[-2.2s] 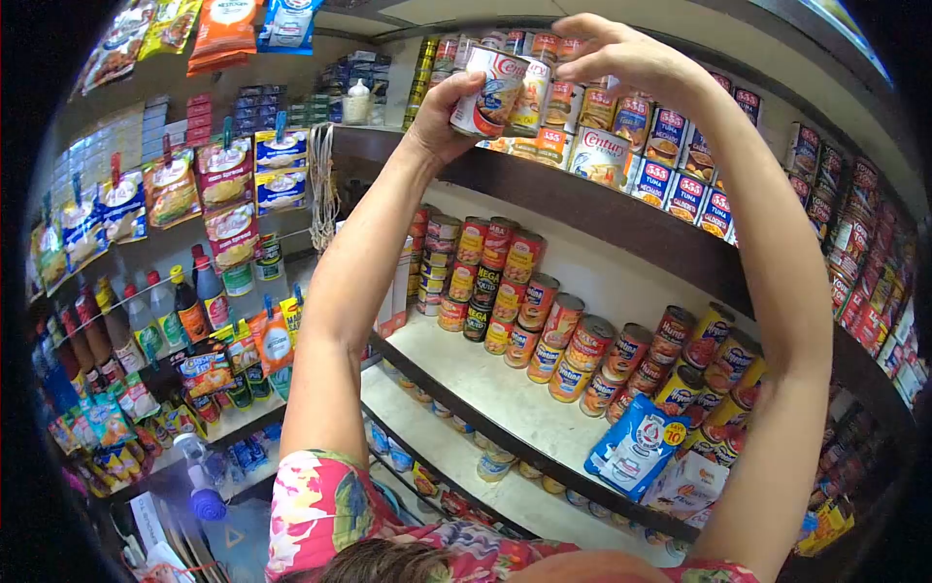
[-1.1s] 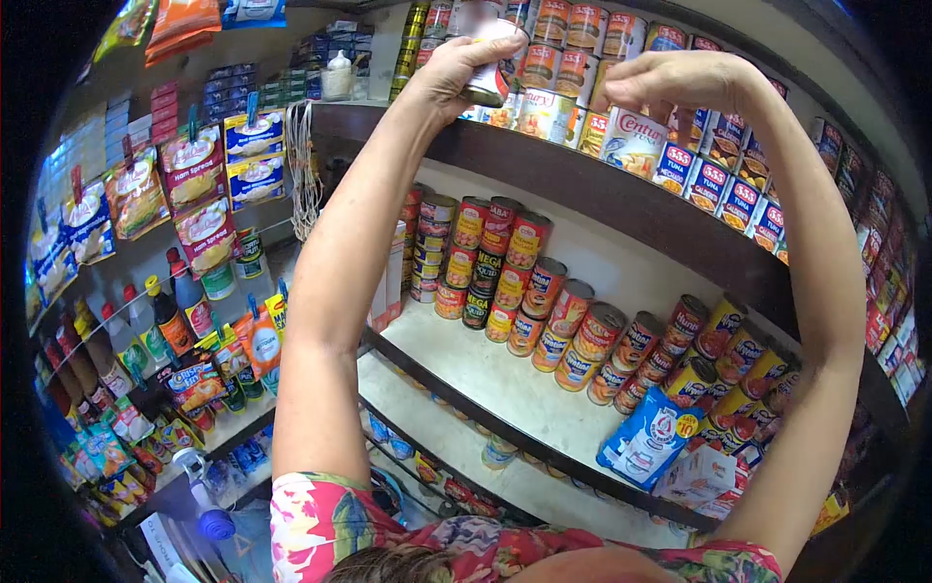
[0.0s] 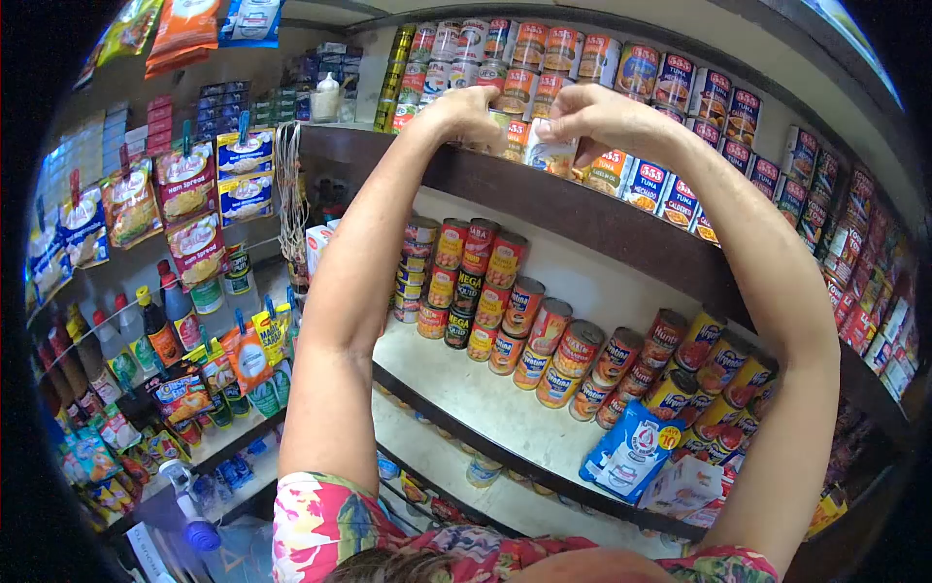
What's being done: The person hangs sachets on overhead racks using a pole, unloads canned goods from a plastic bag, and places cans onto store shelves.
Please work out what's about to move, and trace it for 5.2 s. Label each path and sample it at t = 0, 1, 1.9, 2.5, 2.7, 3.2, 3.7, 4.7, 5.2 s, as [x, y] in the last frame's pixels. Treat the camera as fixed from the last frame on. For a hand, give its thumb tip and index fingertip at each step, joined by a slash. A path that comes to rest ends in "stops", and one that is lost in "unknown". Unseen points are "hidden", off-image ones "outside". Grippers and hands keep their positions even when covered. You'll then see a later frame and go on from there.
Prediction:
white Century tuna can: [550, 147] [521, 138] hidden hidden hidden hidden hidden hidden hidden
left hand: [495, 143]/[492, 103] [470, 81]/[448, 77] outside unknown
right hand: [541, 131]/[563, 124] [538, 143]/[542, 124] [493, 180]/[511, 160] [452, 167]/[498, 140] [426, 232]/[445, 180] unknown

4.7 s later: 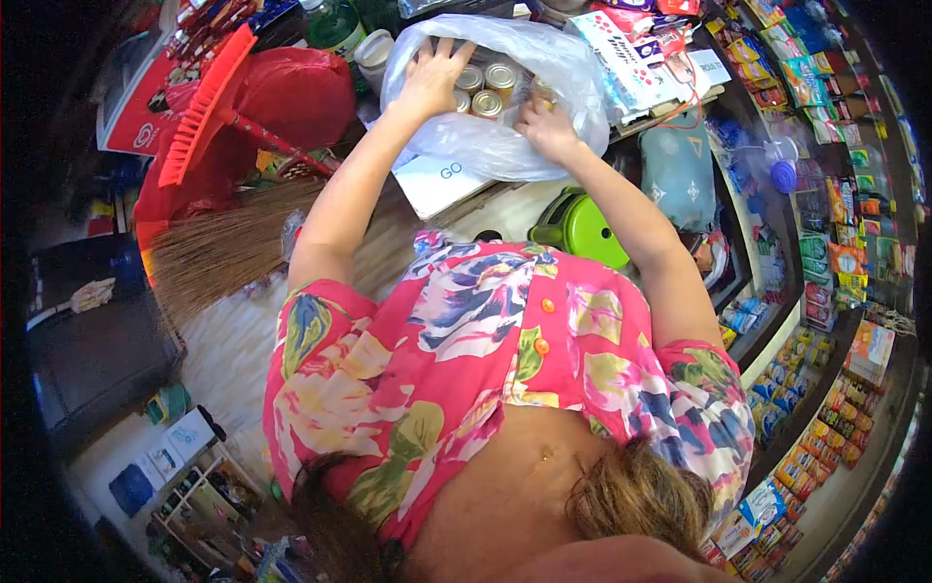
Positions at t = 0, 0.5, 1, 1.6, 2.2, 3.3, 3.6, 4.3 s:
translucent white plastic bag: [495, 99] [494, 103] [499, 112] [499, 112] [523, 95] [519, 111] stops
yellow Argentina can: [537, 102] [533, 98] [520, 113] [509, 91] [423, 122] [478, 158] [476, 161] [439, 204]
yellow Argentina can: hidden hidden hidden hidden hidden [554, 128] [531, 157] [485, 193]
left hand: [455, 100]/[474, 44] [462, 106]/[474, 57] [471, 114]/[480, 74] [516, 99]/[514, 83] [425, 135]/[421, 93] [465, 144]/[498, 127] [436, 142]/[497, 123] [407, 194]/[462, 167]
right hand: [532, 132]/[524, 127] [536, 118]/[522, 108] [532, 135]/[511, 110] [514, 73]/[497, 85] [543, 25]/[541, 29] [560, 91]/[552, 88] [528, 116]/[519, 117] [461, 85]/[476, 75]

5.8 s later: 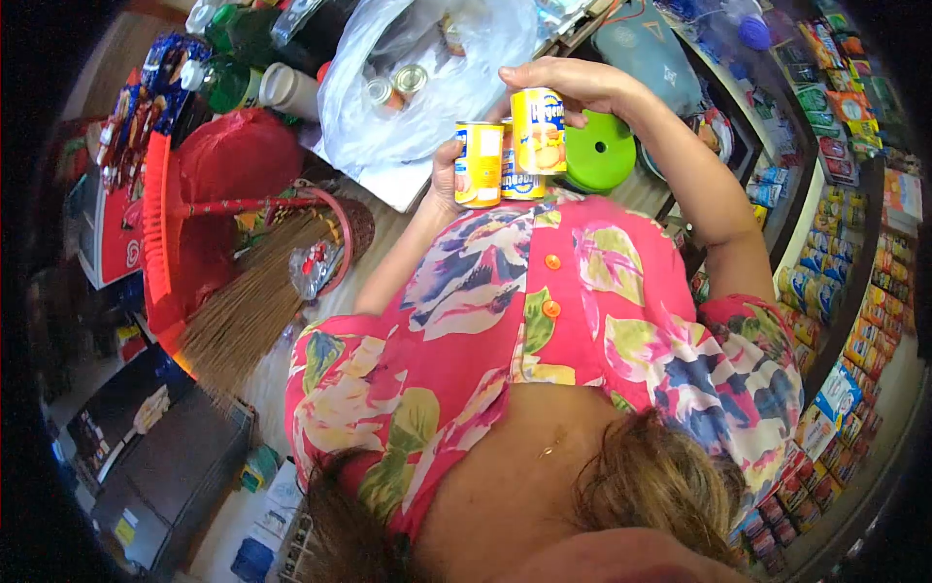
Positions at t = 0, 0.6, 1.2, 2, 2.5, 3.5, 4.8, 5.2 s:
translucent white plastic bag: [425, 76] [425, 76] [425, 76] [425, 76] [425, 76] [447, 38] stops
yellow Argentina can: [479, 165] [452, 176] [432, 188] [360, 269] [380, 267] [380, 209] [386, 162] [380, 179]
yellow Argentina can: [521, 175] [497, 179] [475, 183] [388, 233] [404, 225] [403, 167] [400, 138] [395, 146]
yellow Argentina can: [539, 131] [471, 165] [444, 141] [305, 146] [337, 111] [298, 143] stops
left hand: [455, 143]/[513, 109] [433, 166]/[481, 126] [405, 175]/[453, 126] [329, 286]/[342, 193] [344, 288]/[349, 193] [344, 212]/[366, 142] [416, 164]/[369, 146] [362, 125]/[359, 105]
right hand: [505, 76]/[514, 118] [476, 135]/[479, 134] [453, 94]/[464, 123] [336, 134]/[330, 104] [346, 115]/[334, 95] [422, 76]/[396, 75] [408, 146]/[380, 137] [455, 90]/[436, 81]

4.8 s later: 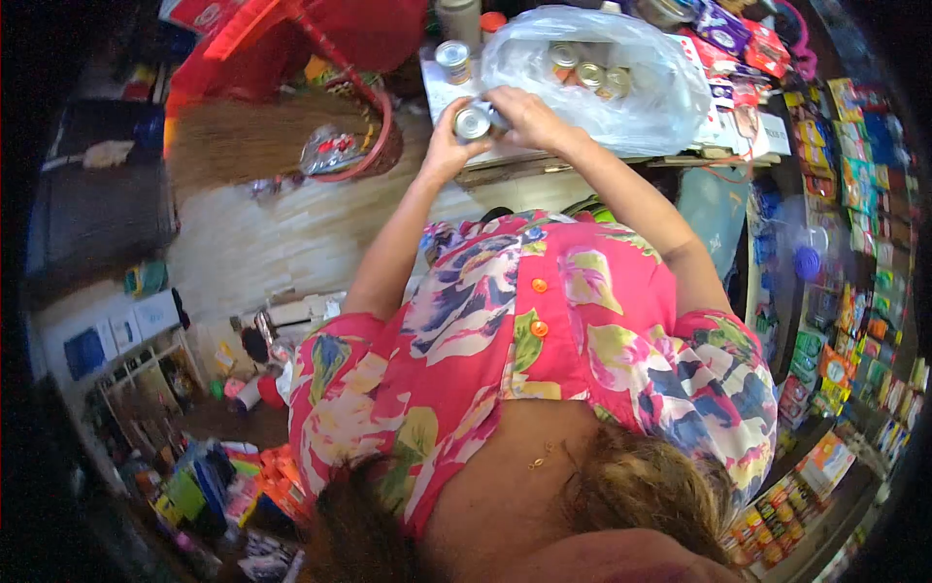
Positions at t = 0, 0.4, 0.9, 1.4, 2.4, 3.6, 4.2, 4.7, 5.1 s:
yellow Argentina can: [453, 61] [453, 61] [453, 61] [453, 61] [453, 61] [435, 68] [464, 70] [466, 58] [466, 58]
yellow Argentina can: hidden hidden hidden hidden [607, 46] [392, 80] [438, 67] stops
left hand: [491, 147]/[470, 102] [484, 84]/[497, 68] [527, 63]/[521, 45] [574, 70]/[589, 63] [577, 31]/[600, 1] [409, 94]/[397, 60] [449, 85]/[432, 50] [400, 78]/[407, 58] [499, 96]/[518, 81]
right hand: [499, 130]/[486, 104] [566, 121]/[559, 102] [637, 57]/[633, 46] [641, 88]/[626, 78] [623, 34]/[615, 45] [454, 73]/[445, 57] [468, 74]/[452, 56] [627, 86]/[615, 72] [642, 77]/[631, 52]

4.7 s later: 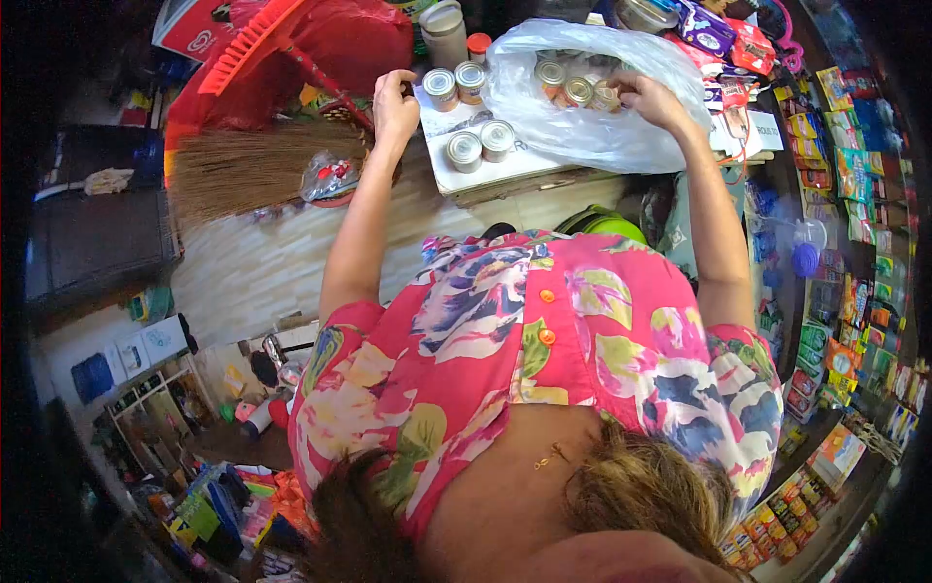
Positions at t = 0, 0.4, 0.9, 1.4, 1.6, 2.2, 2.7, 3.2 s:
yellow Argentina can: [631, 92] [631, 92] [632, 99] [555, 102] [490, 102] [434, 123] [453, 119] [470, 115]
left hand: [405, 98]/[411, 79] [502, 113]/[520, 97] [496, 112]/[513, 94] [451, 131]/[451, 113] [454, 127]/[446, 107] [443, 135]/[439, 112] [456, 121]/[445, 100] [473, 120]/[445, 94]
right hand: [622, 97]/[609, 84] [635, 87]/[623, 63] [620, 106]/[629, 78] [577, 95]/[569, 75] [509, 100]/[506, 72] [477, 154]/[457, 113] [487, 160]/[466, 125] [514, 136]/[504, 105]

